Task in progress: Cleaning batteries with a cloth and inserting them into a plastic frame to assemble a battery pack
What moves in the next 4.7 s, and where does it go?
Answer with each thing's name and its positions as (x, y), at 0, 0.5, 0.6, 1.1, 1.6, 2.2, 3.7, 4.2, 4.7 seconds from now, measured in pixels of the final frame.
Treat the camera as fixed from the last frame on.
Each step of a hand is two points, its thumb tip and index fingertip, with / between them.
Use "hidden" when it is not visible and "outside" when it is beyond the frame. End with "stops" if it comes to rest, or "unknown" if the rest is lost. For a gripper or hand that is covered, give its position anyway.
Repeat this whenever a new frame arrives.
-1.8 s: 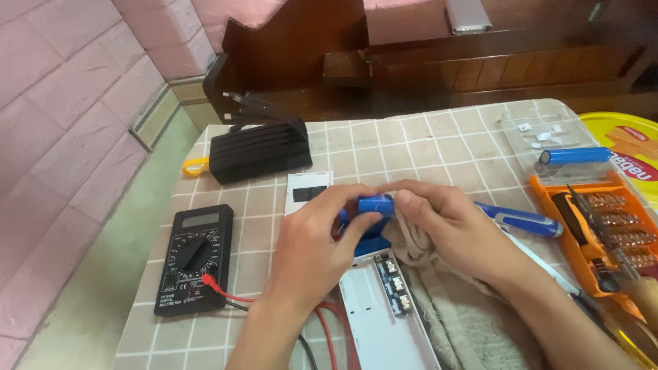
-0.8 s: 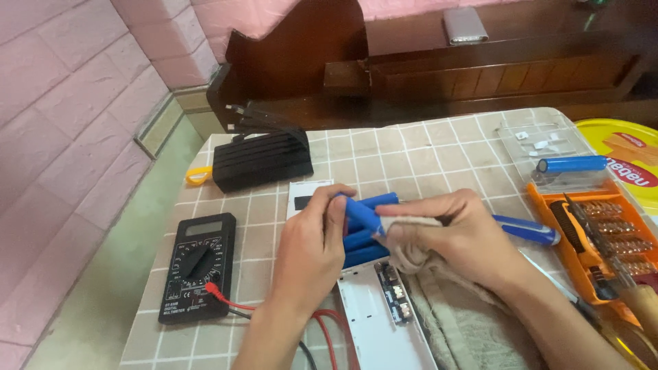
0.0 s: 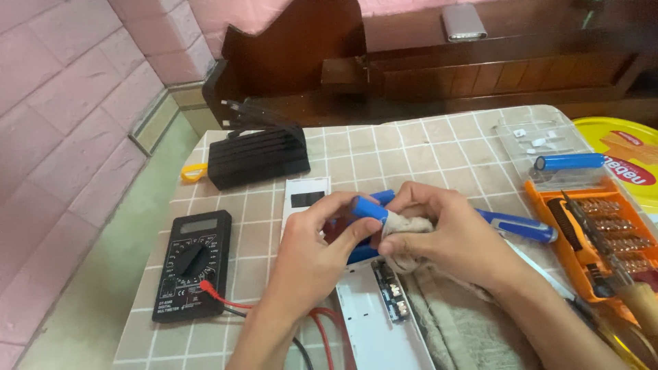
blue cylindrical battery: (378, 214) (311, 187) (320, 195) (365, 216) (377, 231) (369, 219) (362, 212) (365, 207) (370, 209)
beige cleaning cloth: (408, 238) (407, 246) (406, 247) (409, 225) (412, 234) (405, 238) (404, 226) stops
left hand: (377, 222)/(374, 210) (303, 177)/(308, 185) (316, 180)/(324, 181) (363, 220)/(364, 208) (384, 236)/(386, 225) (383, 231)/(366, 218) (369, 220)/(372, 198) (362, 214)/(367, 198) (362, 220)/(370, 200)
right hand: (378, 248)/(389, 227) (374, 239)/(382, 247) (375, 240)/(378, 250) (411, 178)/(399, 195) (402, 199)/(380, 179) (385, 220)/(369, 212) (368, 228)/(371, 212) (383, 224)/(373, 209) (383, 211)/(377, 203)

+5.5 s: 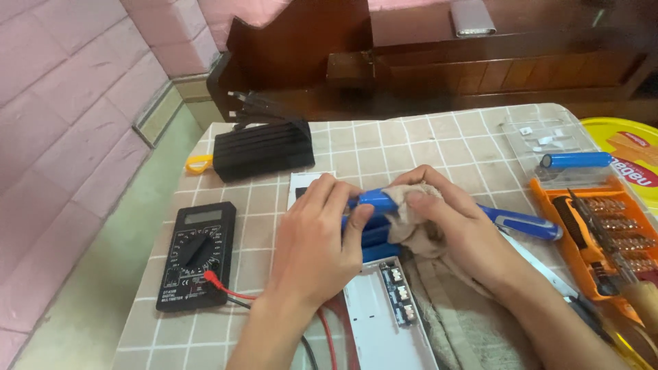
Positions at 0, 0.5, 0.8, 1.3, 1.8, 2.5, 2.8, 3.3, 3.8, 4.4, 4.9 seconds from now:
blue cylindrical battery: (376, 200) (383, 208) (387, 197) (381, 208) (377, 207) (380, 207) (382, 206) (385, 207) stops
beige cleaning cloth: (419, 226) (429, 223) (432, 222) (428, 232) (425, 231) (427, 235) stops
left hand: (368, 206)/(360, 203) (364, 205)/(361, 222) (369, 206)/(365, 205) (354, 202)/(356, 218) (352, 200)/(349, 220) (356, 202)/(353, 221) (358, 201)/(352, 223) (363, 205)/(356, 220) (369, 210)/(354, 230) stops
right hand: (410, 194)/(395, 196) (430, 203)/(399, 189) (428, 187)/(401, 181) (424, 209)/(397, 199) (411, 205)/(396, 201) (413, 213)/(408, 197) (415, 194)/(407, 199) (419, 191)/(427, 200) (420, 198)/(419, 207) (418, 189)/(425, 205) (422, 196)/(421, 198)

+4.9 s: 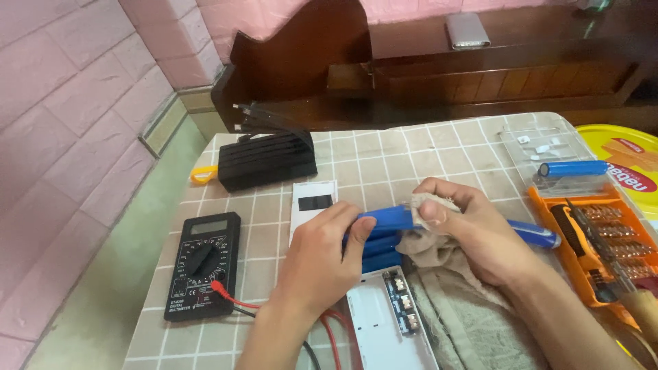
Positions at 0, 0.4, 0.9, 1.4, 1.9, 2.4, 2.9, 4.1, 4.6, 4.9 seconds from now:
blue cylindrical battery: (389, 219) (389, 222) (392, 225) (387, 217) (373, 215) (394, 237) (367, 212) (363, 218) (355, 207) (357, 205)
beige cleaning cloth: (431, 241) (431, 241) (431, 242) (419, 242) (408, 228) (422, 215) (405, 242) (399, 231) (388, 227) (386, 227)
left hand: (370, 219)/(359, 237) (367, 217)/(362, 237) (372, 221)/(357, 243) (382, 224)/(366, 235) (354, 214)/(342, 241) (380, 228)/(364, 250) (373, 219)/(363, 228) (356, 205)/(359, 220) (342, 198)/(349, 218) (350, 199)/(345, 196)
right hand: (422, 206)/(421, 207) (421, 213)/(415, 215) (413, 206)/(420, 219) (394, 223)/(400, 211) (405, 228)/(391, 208) (434, 179)/(428, 206) (390, 231)/(375, 210) (379, 229)/(408, 243) (379, 242)/(369, 201) (380, 244)/(374, 201)

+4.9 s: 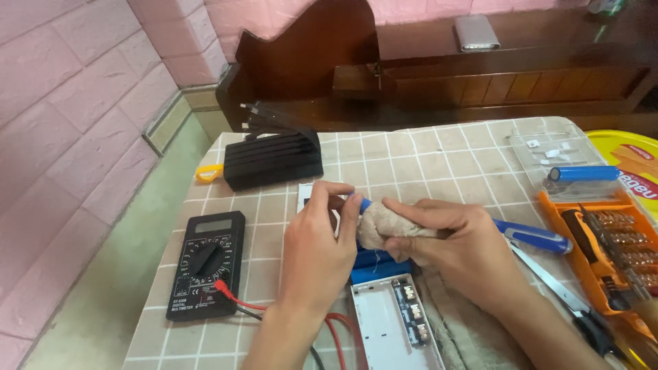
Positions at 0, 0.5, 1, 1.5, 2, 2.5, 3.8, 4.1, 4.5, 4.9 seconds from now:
blue cylindrical battery: (365, 206) (370, 193) (360, 197) (374, 205) (341, 191) (379, 187) (383, 181) stops
beige cleaning cloth: (394, 228) (396, 226) (393, 230) (409, 224) (440, 236) (439, 227) (437, 223) (449, 217) (447, 217) (438, 211)
white plastic cover with black pads: (306, 197) (306, 197) (306, 197) (306, 197) (306, 197) (306, 197) (312, 169) (377, 212) (394, 190) (380, 152)
left hand: (358, 199)/(352, 197) (360, 195)/(368, 182) (374, 209)/(356, 188) (371, 207)/(376, 159) (346, 204)/(342, 184) (376, 208)/(377, 190) (303, 186)/(295, 179) (375, 221)/(387, 210) (354, 182)/(384, 163) (322, 159)/(333, 169)
right hand: (388, 246)/(382, 202) (394, 241)/(392, 199) (395, 236)/(382, 201) (403, 214)/(392, 203) (443, 181)/(438, 216) (428, 188)/(422, 215) (445, 170)/(415, 206) (470, 171)/(439, 197) (438, 184)/(428, 173) (424, 202)/(441, 187)

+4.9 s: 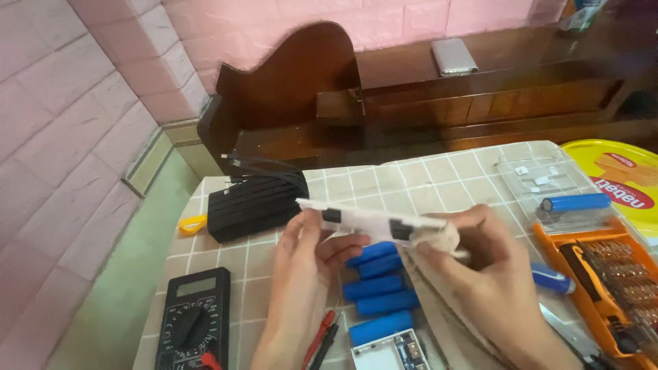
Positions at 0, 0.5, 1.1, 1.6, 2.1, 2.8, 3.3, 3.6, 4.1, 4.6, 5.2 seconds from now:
beige cleaning cloth: (437, 262) (401, 294) (444, 247) (444, 271) (417, 290) (444, 263) (431, 272) (433, 285) (431, 282) (442, 293) (436, 280)
white plastic cover with black pads: (372, 223) (322, 255) (419, 284) (408, 295) (343, 242) (374, 240) (363, 242) (366, 250) (362, 247) (369, 250) (358, 227)
left hand: (311, 211)/(323, 220) (265, 220)/(304, 185) (413, 268)/(424, 207) (399, 280)/(423, 221) (308, 213)/(312, 183) (333, 210)/(342, 241) (308, 211)/(318, 247) (318, 213)/(325, 249) (315, 211)/(328, 241) (326, 212)/(335, 247) (308, 207)/(325, 239)
right hand: (422, 252)/(438, 236) (385, 314)/(351, 287) (441, 239)/(437, 215) (444, 252)/(436, 238) (402, 280)/(400, 273) (429, 231)/(427, 206) (417, 259)/(404, 202) (410, 240)/(409, 242) (402, 273)/(398, 229) (418, 233)/(406, 236) (431, 235)/(402, 210)

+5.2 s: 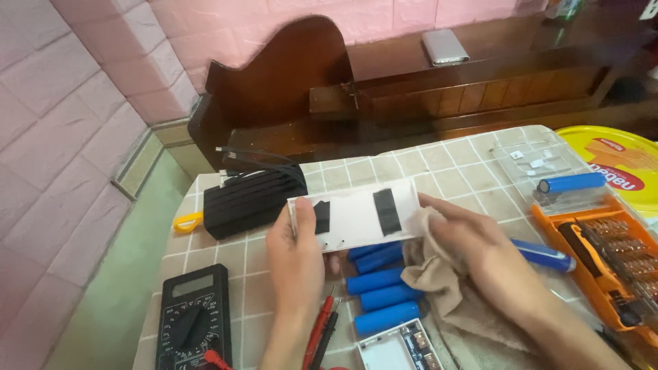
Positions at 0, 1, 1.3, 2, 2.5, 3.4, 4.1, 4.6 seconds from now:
beige cleaning cloth: (436, 265) (434, 268) (443, 276) (444, 270) (436, 274) (440, 286) (461, 263) (454, 281)
white plastic cover with black pads: (356, 216) (366, 225) (373, 237) (372, 229) (360, 225) (327, 224) (319, 260) (301, 250)
white plastic case with circuit board: (398, 349) (398, 349) (398, 349) (398, 349) (398, 349) (398, 349) (393, 344) (374, 304)
left hand: (304, 198)/(323, 230) (311, 212)/(337, 203) (320, 219)/(344, 232) (318, 209)/(334, 236) (313, 211)/(336, 198) (297, 206)/(299, 186) (304, 236)/(299, 217) (378, 235)/(388, 232)
right hand: (430, 220)/(398, 198) (412, 236)/(410, 214) (432, 210)/(426, 246) (427, 217)/(423, 242) (415, 233)/(421, 248) (392, 288)/(386, 293) (386, 339)/(374, 343) (404, 248)/(396, 242)

